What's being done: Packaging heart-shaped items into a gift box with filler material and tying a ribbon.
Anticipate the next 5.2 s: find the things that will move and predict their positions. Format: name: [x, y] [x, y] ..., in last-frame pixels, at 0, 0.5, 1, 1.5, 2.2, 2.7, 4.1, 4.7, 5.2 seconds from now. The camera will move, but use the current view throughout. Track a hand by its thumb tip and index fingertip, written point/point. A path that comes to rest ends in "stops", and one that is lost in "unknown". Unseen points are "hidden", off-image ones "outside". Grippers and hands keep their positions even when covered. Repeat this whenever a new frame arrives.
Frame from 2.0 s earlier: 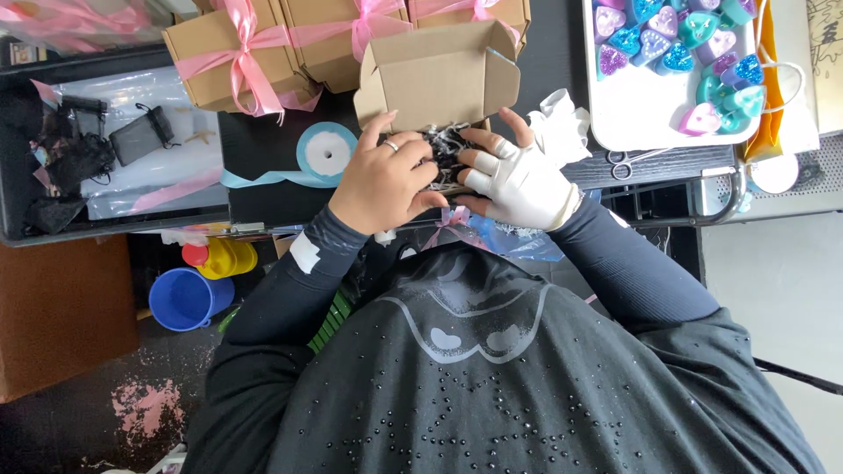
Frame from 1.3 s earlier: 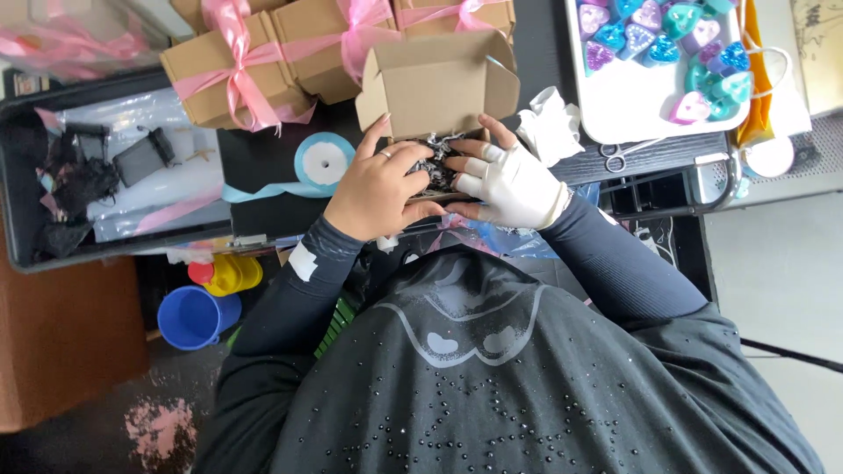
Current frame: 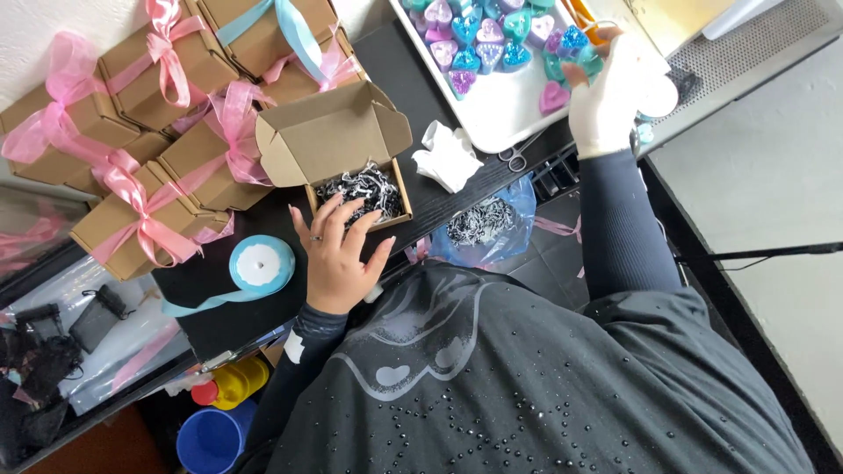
teal heart-shaped piece: [591, 66] [499, 122] [493, 128] [493, 128] [493, 128] [493, 128] [407, 226] [424, 230] [429, 244]
pink-purple heart-shaped piece: [555, 97] [555, 97] [555, 97] [545, 105] [513, 135] stops
crumpled white tissue: [447, 157] [447, 157] [447, 157] [447, 157] [447, 157] [534, 169] [435, 228] [436, 204] [442, 232]
left hand: [389, 240]/[377, 215] [388, 234]/[374, 209] [385, 236]/[370, 211] [382, 235]/[366, 211] [378, 238]/[361, 213] [480, 200]/[485, 170] [425, 238]/[387, 199] [436, 253]/[411, 214] [429, 260]/[420, 229]
right hand: [568, 67]/[603, 36] [509, 135]/[486, 112] [543, 119]/[546, 88] [536, 120]/[533, 89] [446, 218]/[431, 162] [541, 173]/[538, 165] [432, 239]/[435, 240] [445, 232]/[414, 198] [455, 230]/[416, 226]

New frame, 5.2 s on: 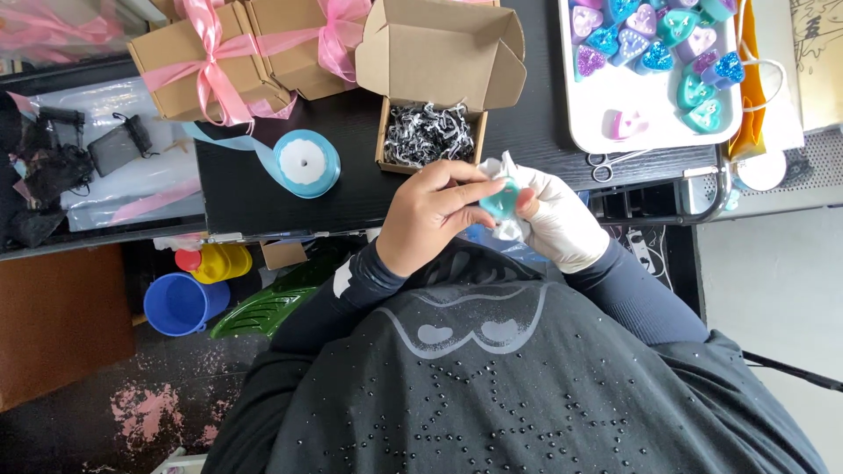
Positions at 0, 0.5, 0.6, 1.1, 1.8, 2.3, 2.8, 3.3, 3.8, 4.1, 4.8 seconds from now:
teal heart-shaped piece: [501, 200] [474, 194] [469, 188] [512, 168] stops
pink-purple heart-shaped piece: [628, 125] [628, 125] [628, 125] [628, 125] [565, 137] [485, 215] [484, 223] [490, 214] [498, 212] [493, 222] [453, 213]
crumpled white tissue: [507, 195] [510, 186] [504, 200] [645, 145] [602, 149] [564, 146] [504, 213] [520, 219] [526, 179] [531, 186] [490, 233]
left hand: [491, 218]/[501, 180] [474, 212]/[464, 178] [469, 206]/[457, 173] [509, 180]/[497, 157] [505, 184]/[504, 144] [466, 214]/[489, 188] [462, 215]/[468, 155] [482, 235]/[487, 176] [496, 236]/[489, 187] [501, 243]/[488, 200] [464, 218]/[451, 185]
right hand: [535, 196]/[486, 177] [511, 207]/[512, 207] [502, 228]/[503, 232] [618, 148]/[634, 141] [580, 151]/[591, 122] [535, 195]/[549, 131] [493, 220]/[497, 214] [514, 222]/[515, 202] [537, 207]/[502, 186] [518, 209]/[496, 193] [487, 254]/[486, 251]

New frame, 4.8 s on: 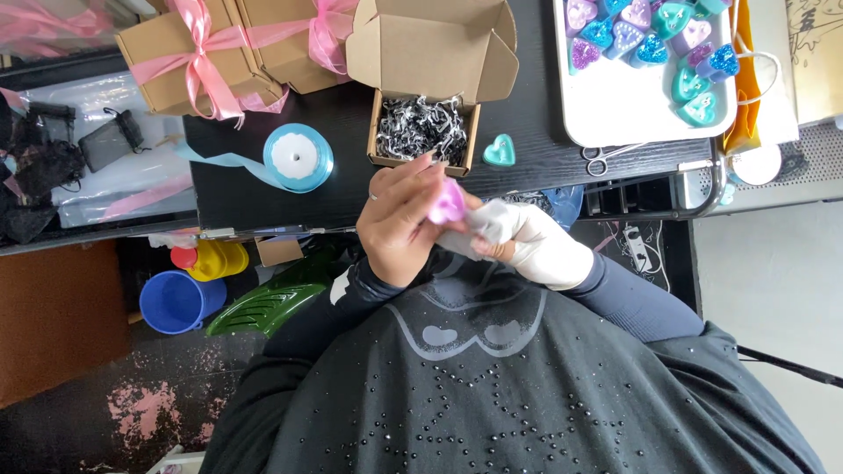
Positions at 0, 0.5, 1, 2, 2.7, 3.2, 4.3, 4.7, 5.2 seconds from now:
pink-purple heart-shaped piece: [447, 203] [414, 185] [450, 183] stops
crumpled white tissue: [485, 225] [562, 180] [552, 180] [586, 64] [598, 69] stops
black organza drawstring pouch: hidden hidden hidden hidden [371, 194] [456, 143] [483, 154] [431, 202] [363, 212]
black organza drawstring pouch: hidden hidden hidden hidden hidden [440, 111] [423, 155] [467, 174] [471, 166]
black organza drawstring pouch: [109, 141] [109, 141] [109, 141] [109, 141] [338, 129] [336, 152] [179, 208] stops
left hand: [458, 210]/[445, 176] [437, 201]/[413, 172] [352, 201]/[323, 194] [138, 160]/[141, 154] [319, 188]/[322, 174] [313, 157]/[306, 142] [142, 161]/[114, 143] [435, 231]/[406, 152] [400, 216]/[366, 170]
right hand: [481, 247]/[481, 245] [572, 203]/[564, 177] [555, 179]/[547, 156] [602, 77]/[600, 53] [442, 232]/[437, 173] [455, 173]/[447, 159] [467, 161]/[471, 157] [442, 190]/[439, 190] [454, 192]/[472, 146]

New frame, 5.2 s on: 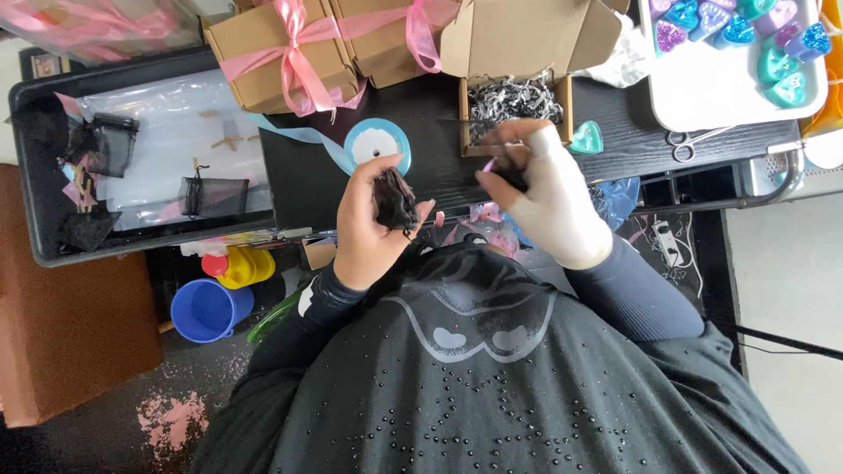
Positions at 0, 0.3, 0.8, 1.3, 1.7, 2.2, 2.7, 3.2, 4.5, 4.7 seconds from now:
pink-purple heart-shaped piece: [489, 169] [489, 169] [489, 169] [489, 169] [489, 169] [489, 169] [491, 193] [452, 195] [452, 208] [454, 211]
black organza drawstring pouch: [395, 201] [392, 205] [401, 193] [432, 220] [450, 199] [471, 186] [462, 194] [457, 194] [457, 201] [458, 203]
black organza drawstring pouch: [504, 154] [437, 117] [457, 106] stops
left hand: [430, 205]/[400, 159] [423, 209]/[392, 159] [421, 197]/[395, 143] [452, 228]/[439, 168] [454, 219]/[458, 150] [445, 221]/[466, 144] [466, 218]/[470, 142] [469, 211]/[464, 135] [403, 172]/[414, 145] [414, 168]/[419, 146]
right hand: [486, 181]/[506, 134] [429, 145]/[440, 99] [430, 230]/[426, 184] [434, 239]/[453, 234] [477, 228]/[499, 203] [480, 204]/[518, 159] [489, 217]/[492, 168] [455, 221]/[467, 174] [521, 175]/[522, 167] [492, 185]/[496, 151]

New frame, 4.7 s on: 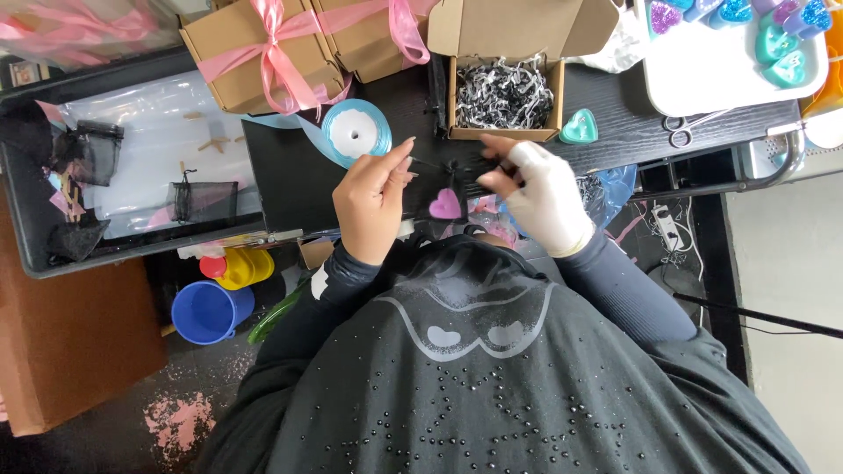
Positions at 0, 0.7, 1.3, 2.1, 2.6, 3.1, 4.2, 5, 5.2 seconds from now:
teal heart-shaped piece: [578, 126] [578, 126] [578, 126] [578, 126] [579, 133] [473, 197] [476, 216] [482, 217] [482, 211]
pink-purple heart-shaped piece: [445, 204] [481, 158] [518, 110] [524, 92] stops
black organza drawstring pouch: [448, 196] [432, 202] [530, 95] [533, 79] stops
black organza drawstring pouch: [439, 95] [439, 95] [439, 95] [439, 95] [439, 95] [439, 95] [432, 194] [452, 191] [453, 182]
left hand: [404, 162]/[408, 140] [411, 156]/[415, 136] [420, 163]/[417, 138] [420, 163]/[419, 142] [422, 168]/[423, 147] [454, 196]/[467, 159] [415, 194]/[417, 137] [448, 211]/[443, 122] [462, 249]/[447, 126]
right hand: [483, 178]/[486, 143] [419, 221]/[433, 190] [548, 71]/[554, 59] [558, 79]/[525, 48] [551, 159]/[575, 122] [447, 231]/[470, 181] [461, 235]/[461, 192] [463, 235]/[460, 207] [462, 227]/[448, 188]

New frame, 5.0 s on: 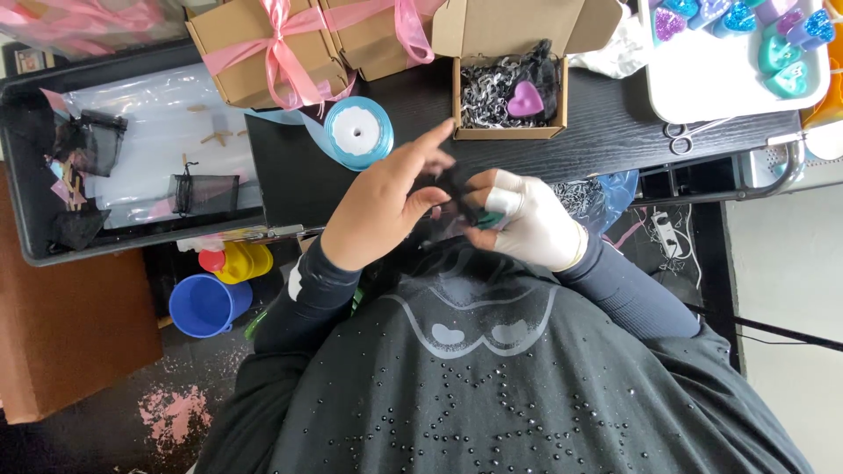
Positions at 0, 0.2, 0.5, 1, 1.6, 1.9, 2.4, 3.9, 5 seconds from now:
teal heart-shaped piece: [487, 219] [488, 213] [485, 216] [515, 176] [468, 173] [459, 168] [468, 171] [493, 136] [504, 92]
black organza drawstring pouch: [457, 192] [459, 183] [455, 201] [460, 179] [464, 175] [469, 160] [475, 158] [503, 123] [505, 82]
left hand: [452, 212]/[449, 124] [466, 251]/[453, 127] [442, 211]/[461, 131] [446, 190]/[461, 156] [476, 185]/[469, 149] [472, 179]/[466, 130] [470, 157]/[467, 132] [430, 143]/[422, 130] [507, 114]/[500, 59]
right hand: [467, 236]/[465, 208] [466, 229]/[453, 189] [468, 243]/[458, 197] [502, 201]/[506, 152] [465, 203]/[487, 167] [455, 208]/[468, 165] [495, 156]/[497, 148] [516, 101]/[526, 100] [545, 97]/[528, 70]

